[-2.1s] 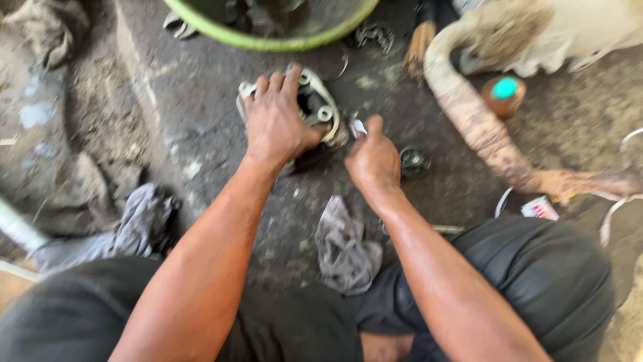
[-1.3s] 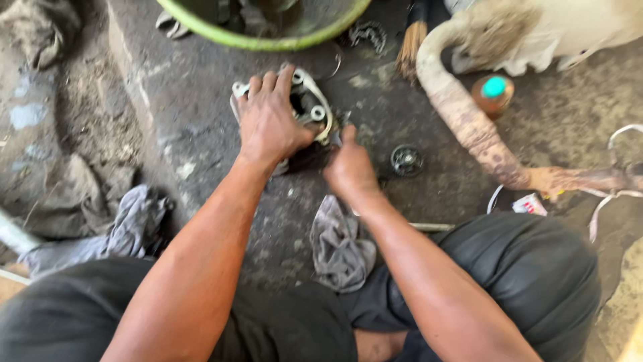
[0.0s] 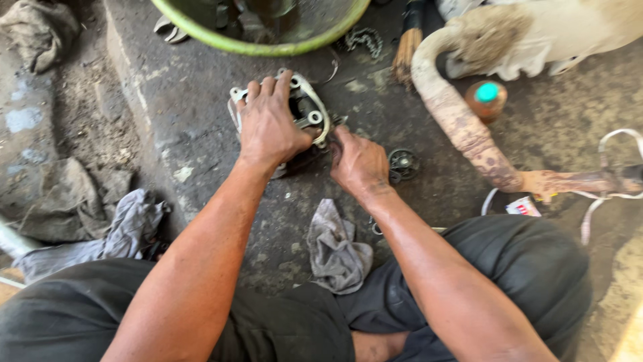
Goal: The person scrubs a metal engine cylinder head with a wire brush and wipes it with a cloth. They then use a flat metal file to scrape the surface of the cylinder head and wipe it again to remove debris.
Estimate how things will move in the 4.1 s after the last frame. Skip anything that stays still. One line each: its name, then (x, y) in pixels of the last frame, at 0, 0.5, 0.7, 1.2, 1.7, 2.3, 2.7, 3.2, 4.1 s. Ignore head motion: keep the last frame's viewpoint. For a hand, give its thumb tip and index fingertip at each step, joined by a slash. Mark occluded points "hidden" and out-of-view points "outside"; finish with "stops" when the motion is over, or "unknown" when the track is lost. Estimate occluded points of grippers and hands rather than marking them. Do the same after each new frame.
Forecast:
metal engine cylinder head: (283, 123) (283, 122) (287, 121) (289, 120) (293, 118) (288, 120) (292, 123) (292, 120) (295, 115)
white flat-handled wire brush: (337, 141) (340, 143) (341, 135) (361, 121) (360, 120) (358, 120) (357, 120) (385, 170) (358, 130)
small grey cloth: (337, 250) (337, 250) (337, 250) (337, 250) (337, 250) (335, 221) (335, 149) (334, 236) (334, 236)
left hand: (315, 133)/(282, 71) (314, 131)/(283, 70) (319, 131)/(285, 68) (319, 131)/(289, 67) (325, 129)/(293, 67) (321, 130)/(286, 66) (320, 139)/(295, 71) (321, 139)/(294, 70) (319, 133)/(321, 90)
right hand: (334, 145)/(338, 135) (336, 146)/(341, 135) (341, 133)/(346, 124) (356, 118)/(362, 109) (344, 235)/(335, 209) (359, 134)/(372, 117) (338, 151)/(343, 147) (369, 154)/(374, 127) (362, 132)/(361, 128)

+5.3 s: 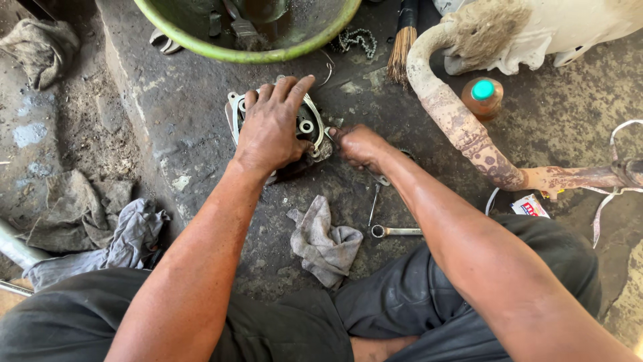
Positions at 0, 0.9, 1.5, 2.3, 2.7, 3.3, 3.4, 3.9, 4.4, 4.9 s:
white flat-handled wire brush: (357, 159) (339, 131) (331, 134) (337, 134) (364, 125) (365, 130) (358, 135) (364, 133) (371, 133) (361, 146)
left hand: (306, 149)/(308, 75) (304, 141)/(292, 62) (307, 146)/(299, 68) (312, 149)/(295, 62) (309, 150)/(294, 65) (304, 149)/(291, 66) (306, 150)/(291, 69) (308, 146)/(295, 67) stops
right hand: (330, 132)/(337, 143) (335, 139)/(346, 139) (332, 139)/(341, 142) (342, 130)/(340, 127) (347, 145)/(335, 134) (343, 146)/(334, 144) (342, 151)/(332, 145) (342, 150)/(336, 148) (344, 152)/(340, 139) (337, 155)/(336, 148)

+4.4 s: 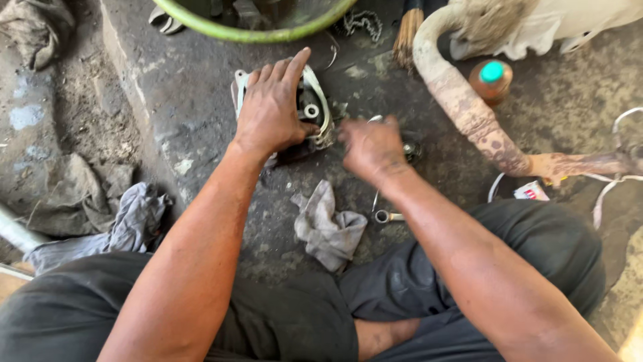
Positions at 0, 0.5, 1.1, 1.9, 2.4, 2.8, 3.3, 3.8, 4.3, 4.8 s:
white flat-handled wire brush: (376, 121) (365, 134) (382, 155) (381, 158) (378, 157) (367, 136) (363, 139) (371, 137) (340, 138) (364, 140)
right hand: (348, 140)/(344, 127) (341, 143)/(340, 136) (335, 146)/(341, 143) (335, 152)/(340, 147) (328, 158)/(334, 155) (340, 144)/(341, 131) (341, 150)/(341, 144) (342, 142)/(346, 141) (340, 142)/(342, 141) (366, 118)/(332, 122)

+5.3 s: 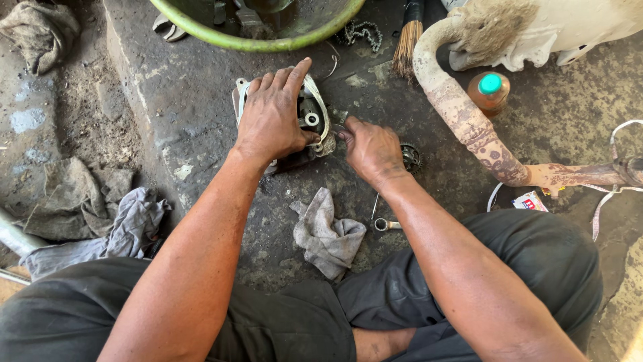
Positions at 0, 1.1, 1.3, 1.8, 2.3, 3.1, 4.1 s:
white flat-handled wire brush: (341, 131) (368, 136) (373, 126) (373, 132) (375, 134) (367, 148) (366, 149)
right hand: (349, 133)/(349, 129) (348, 149)/(341, 142) (350, 138)/(343, 139) (349, 149)/(345, 148) (352, 137)/(351, 132) (339, 156)/(339, 148) (343, 159)/(341, 147)

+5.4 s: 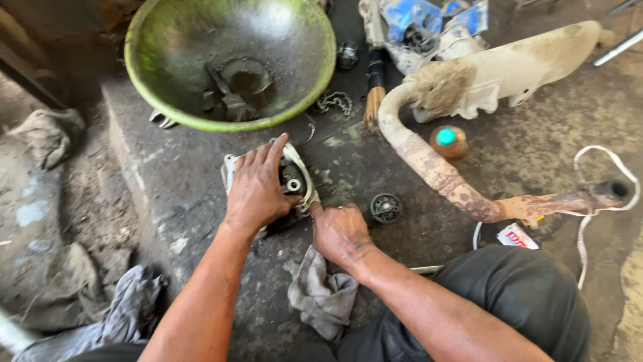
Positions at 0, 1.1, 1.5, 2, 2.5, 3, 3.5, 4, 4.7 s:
white flat-handled wire brush: (340, 209) (350, 225) (353, 230) (342, 213) (376, 126) (357, 146) (348, 152) (324, 164) (324, 164)
left hand: (300, 200)/(281, 132) (295, 203)/(281, 135) (297, 204)/(281, 137) (303, 202)/(273, 139) (306, 191)/(268, 141) (302, 186)/(268, 140) stops
right hand: (324, 215)/(323, 207) (319, 214)/(320, 201) (331, 202)/(330, 196) (342, 230)/(342, 214) (380, 123)/(389, 128) (421, 116)/(380, 128) (409, 120)/(377, 134) (373, 124)/(348, 142) (374, 121)/(351, 142)

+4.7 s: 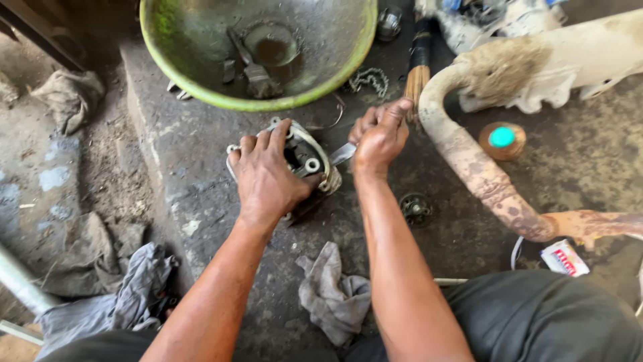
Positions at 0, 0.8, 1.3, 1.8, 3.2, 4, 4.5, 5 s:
white flat-handled wire brush: (351, 149) (351, 147) (368, 139) (353, 155) (358, 140) (365, 139) (360, 135) (359, 133)
right hand: (417, 98)/(385, 123) (418, 103)/(380, 122) (448, 110)/(399, 121) (420, 111)/(384, 128) (424, 103)/(378, 123) (427, 97)/(395, 116) (391, 80)/(362, 119) (386, 92)/(363, 123)

